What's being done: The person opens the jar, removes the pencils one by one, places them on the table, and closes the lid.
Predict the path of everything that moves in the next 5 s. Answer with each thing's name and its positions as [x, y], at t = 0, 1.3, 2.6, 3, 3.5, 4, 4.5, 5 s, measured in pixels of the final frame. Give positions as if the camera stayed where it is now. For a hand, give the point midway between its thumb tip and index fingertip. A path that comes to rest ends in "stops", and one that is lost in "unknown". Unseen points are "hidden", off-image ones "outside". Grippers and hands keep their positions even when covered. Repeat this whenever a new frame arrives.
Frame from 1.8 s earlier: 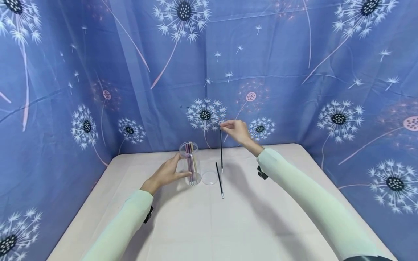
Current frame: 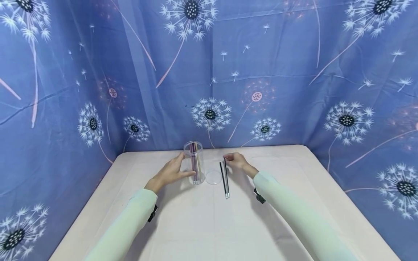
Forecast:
right hand: [227, 159] [227, 166] [208, 138] [203, 138] [197, 142] [194, 147] stops

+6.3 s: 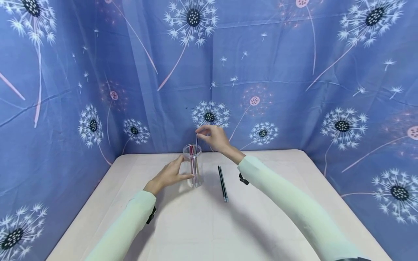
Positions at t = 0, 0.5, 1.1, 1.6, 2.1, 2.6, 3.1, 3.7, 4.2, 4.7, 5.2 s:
blue pencil: [196, 154] [198, 143] [202, 131] [207, 127] [221, 129] [230, 154] [232, 169] [230, 173] [228, 177] [227, 181] [226, 183]
right hand: [199, 134] [203, 120] [209, 108] [215, 102] [223, 104] [230, 132] [233, 146] [230, 150] [228, 154] [226, 159] [225, 164]

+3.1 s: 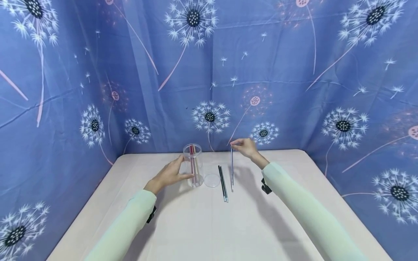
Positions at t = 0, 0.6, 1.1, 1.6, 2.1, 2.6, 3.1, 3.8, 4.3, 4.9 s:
blue pencil: [233, 168] [230, 173] [229, 177] [227, 181] stops
right hand: [233, 145] [230, 150] [228, 154] [227, 159] [225, 164] [226, 167] [226, 166] [215, 150] [204, 142] [197, 144]

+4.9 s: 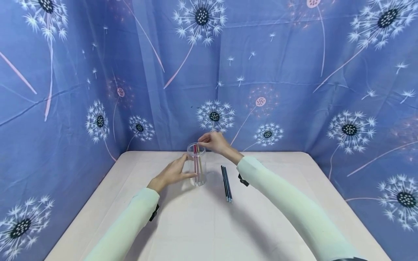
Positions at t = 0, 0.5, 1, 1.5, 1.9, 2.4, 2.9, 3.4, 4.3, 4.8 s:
red pencil: [197, 165] [197, 165] [197, 165] [198, 165] [198, 165] [199, 164] [200, 158] [202, 152] [205, 138] [209, 130]
right hand: [201, 143] [198, 146] [197, 147] [197, 147] [197, 147] [198, 145] [201, 137] [203, 130] [211, 115] [218, 107]

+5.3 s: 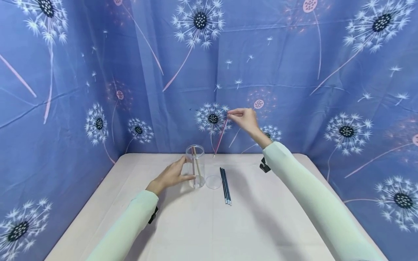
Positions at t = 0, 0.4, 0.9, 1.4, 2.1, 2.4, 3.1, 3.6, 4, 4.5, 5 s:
red pencil: [221, 137] [232, 152] [232, 169] [231, 175] [229, 182] [229, 184] stops
right hand: [230, 115] [239, 132] [237, 147] [234, 153] [230, 162] [229, 166] [227, 169] [228, 166] [227, 157] [222, 149] [213, 143]

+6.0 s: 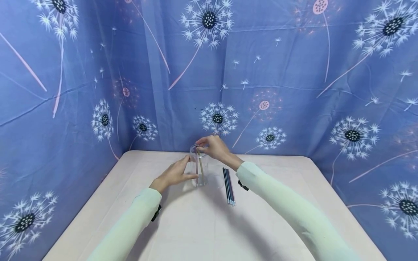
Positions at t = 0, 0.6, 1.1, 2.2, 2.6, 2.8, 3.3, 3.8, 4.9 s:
orange-red pencil: [197, 167] [197, 167] [198, 166] [204, 148] [208, 139] [209, 134] [216, 131] [228, 139] [236, 178]
right hand: [199, 147] [198, 149] [199, 149] [206, 126] [213, 117] [215, 112] [227, 107] [237, 116] [240, 157]

